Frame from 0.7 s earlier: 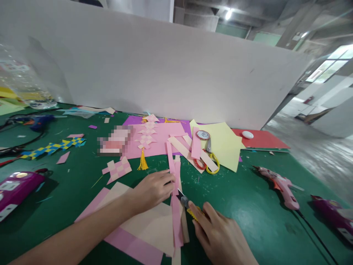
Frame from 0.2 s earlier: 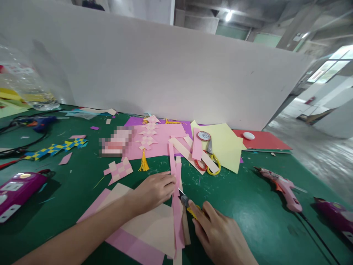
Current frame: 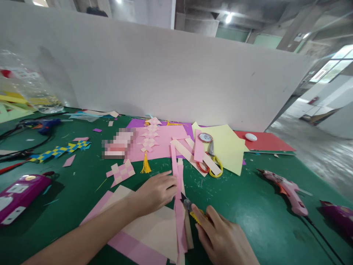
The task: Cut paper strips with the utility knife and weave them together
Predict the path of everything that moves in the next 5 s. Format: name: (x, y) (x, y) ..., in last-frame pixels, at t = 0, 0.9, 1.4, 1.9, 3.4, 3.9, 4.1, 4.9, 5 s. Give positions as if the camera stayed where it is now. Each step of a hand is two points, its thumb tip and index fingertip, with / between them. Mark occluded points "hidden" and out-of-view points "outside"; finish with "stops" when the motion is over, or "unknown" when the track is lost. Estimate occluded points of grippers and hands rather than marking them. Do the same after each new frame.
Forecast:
yellow utility knife: (195, 216) (194, 226) (195, 225) (194, 219) (193, 210) (194, 225) (194, 223) (193, 209) (192, 211)
pink paper strip: (176, 177) (176, 183) (176, 183) (176, 183) (177, 188) (178, 196) (178, 196) (178, 198) (178, 202)
left hand: (175, 192)/(177, 194) (176, 196)/(177, 199) (177, 198)/(179, 198) (176, 198)/(179, 199) (184, 216)/(175, 198) (184, 217)/(181, 192) (182, 220)/(181, 187) (185, 219)/(184, 189) (185, 220)/(184, 192)
right hand: (202, 223)/(192, 206) (205, 233)/(194, 216) (202, 232)/(192, 214) (200, 226)/(191, 208) (198, 217)/(190, 201) (203, 233)/(192, 215) (202, 232)/(191, 213) (197, 212)/(188, 197) (198, 217)/(189, 201)

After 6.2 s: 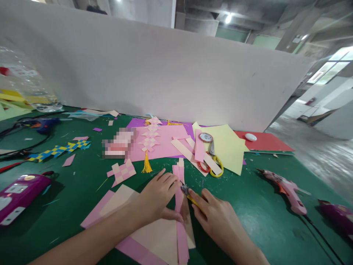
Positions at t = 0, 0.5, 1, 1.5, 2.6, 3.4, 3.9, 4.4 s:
yellow utility knife: (194, 201) (196, 209) (195, 201) (194, 190) (217, 205) stops
pink paper strip: (180, 206) (181, 206) (180, 205) (181, 205) (179, 204) (185, 165) (188, 165) (199, 159)
pink paper strip: (184, 227) (184, 227) (184, 227) (184, 227) (184, 227) (178, 172) (176, 169) (167, 166)
left hand: (187, 222)/(182, 187) (188, 217)/(185, 192) (185, 217)/(183, 186) (186, 217)/(183, 188) (172, 171)/(174, 167) (181, 169)/(184, 177) (181, 168)/(175, 179) (178, 167)/(168, 168)
right hand: (196, 205)/(189, 191) (201, 214)/(191, 199) (198, 205)/(189, 191) (196, 192)/(188, 181) (182, 257)/(174, 214) (199, 148)/(183, 155) (184, 165)/(183, 174) (202, 154)/(200, 167)

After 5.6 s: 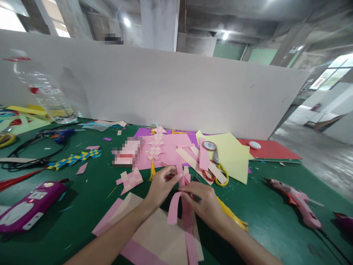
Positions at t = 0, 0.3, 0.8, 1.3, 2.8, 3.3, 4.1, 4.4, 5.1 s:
pink paper strip: (177, 197) (187, 184) (186, 183) (189, 184) (189, 193) (189, 193) (190, 193) (193, 191) (195, 187)
pink paper strip: (180, 171) (173, 169) (173, 169) (176, 170) stops
left hand: (182, 175)/(180, 176) (184, 179)/(185, 183) (186, 180)/(180, 190) (192, 191)/(186, 195) (189, 188)/(190, 200) (189, 189)/(187, 201) (192, 194)/(182, 203) (196, 200)/(185, 210) (195, 198)/(194, 209)
right hand: (183, 192)/(179, 193) (188, 182)/(192, 194) (185, 186)/(189, 195) (190, 179)/(196, 186) (190, 181)/(189, 185) (190, 180)/(190, 185) (192, 179)/(192, 184) (195, 176)/(195, 182) (200, 172)/(198, 177)

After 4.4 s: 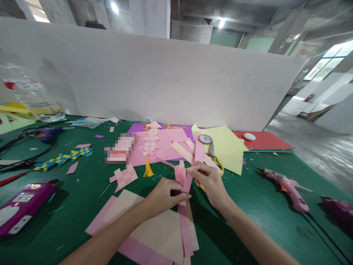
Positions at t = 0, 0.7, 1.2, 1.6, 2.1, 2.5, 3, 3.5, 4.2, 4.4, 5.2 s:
pink paper strip: (187, 185) (189, 181) (191, 178) (192, 177) (193, 176) (193, 176) (191, 179) (170, 162) (171, 183) stops
pink paper strip: (172, 166) (172, 165) (171, 165) (172, 165) (172, 165) (172, 165) (172, 165) (181, 173) (198, 172) (193, 169) (201, 165)
left hand: (190, 194)/(180, 204) (189, 192)/(188, 203) (188, 189)/(189, 201) (189, 190)/(188, 202) (189, 188)/(190, 199) (189, 189)/(191, 200) (189, 192)/(183, 199) (173, 165)/(171, 175) (176, 171)/(178, 170) (184, 182)/(182, 192) (184, 178)/(182, 191)
right hand: (189, 170)/(189, 176) (193, 166)/(192, 172) (197, 163)/(196, 168) (199, 162)/(197, 167) (201, 160)/(199, 165) (201, 159)/(200, 166) (198, 163)/(197, 171) (192, 180)/(181, 181) (195, 167)/(201, 178) (190, 170)/(194, 180) (214, 153)/(211, 163)

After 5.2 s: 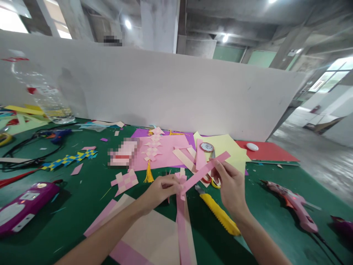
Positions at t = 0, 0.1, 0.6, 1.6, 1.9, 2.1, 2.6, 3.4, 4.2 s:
pink paper strip: (202, 173) (199, 175) (187, 183) (179, 193) (180, 193) (180, 194) (183, 193) (182, 194) (182, 198)
left hand: (185, 186)/(182, 199) (184, 183)/(177, 199) (187, 185)/(186, 190) (181, 183)/(178, 187) (183, 186)/(177, 190) (184, 188)/(179, 190) (185, 191)/(181, 193) (185, 191)/(179, 191) (187, 190)/(178, 203)
right hand: (215, 162)/(212, 172) (215, 162)/(213, 172) (201, 169)/(203, 182) (184, 186)/(189, 201) (183, 183)/(184, 188) (186, 183)/(189, 191) (185, 180)/(188, 185) (183, 185)/(188, 191) (185, 184)/(185, 189)

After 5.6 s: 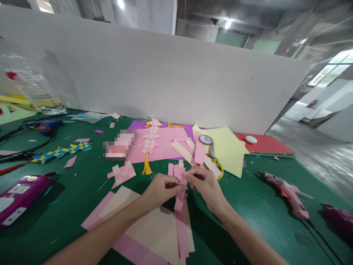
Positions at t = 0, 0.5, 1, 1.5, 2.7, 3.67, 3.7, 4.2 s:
pink paper strip: (181, 192) (187, 185) (189, 180) (190, 179) (191, 180) (161, 245) (161, 245) (162, 240)
left hand: (186, 187)/(179, 198) (189, 196)/(185, 204) (189, 197)/(185, 205) (189, 197)/(187, 203) (188, 195)/(187, 204) (189, 194)/(188, 204) (189, 193)/(186, 202) (188, 189)/(181, 194)
right hand: (185, 174)/(185, 181) (192, 167)/(194, 176) (194, 165)/(197, 174) (197, 163)/(200, 174) (198, 162)/(200, 173) (159, 247)/(154, 246) (159, 246)/(155, 245) (158, 238)/(156, 236)

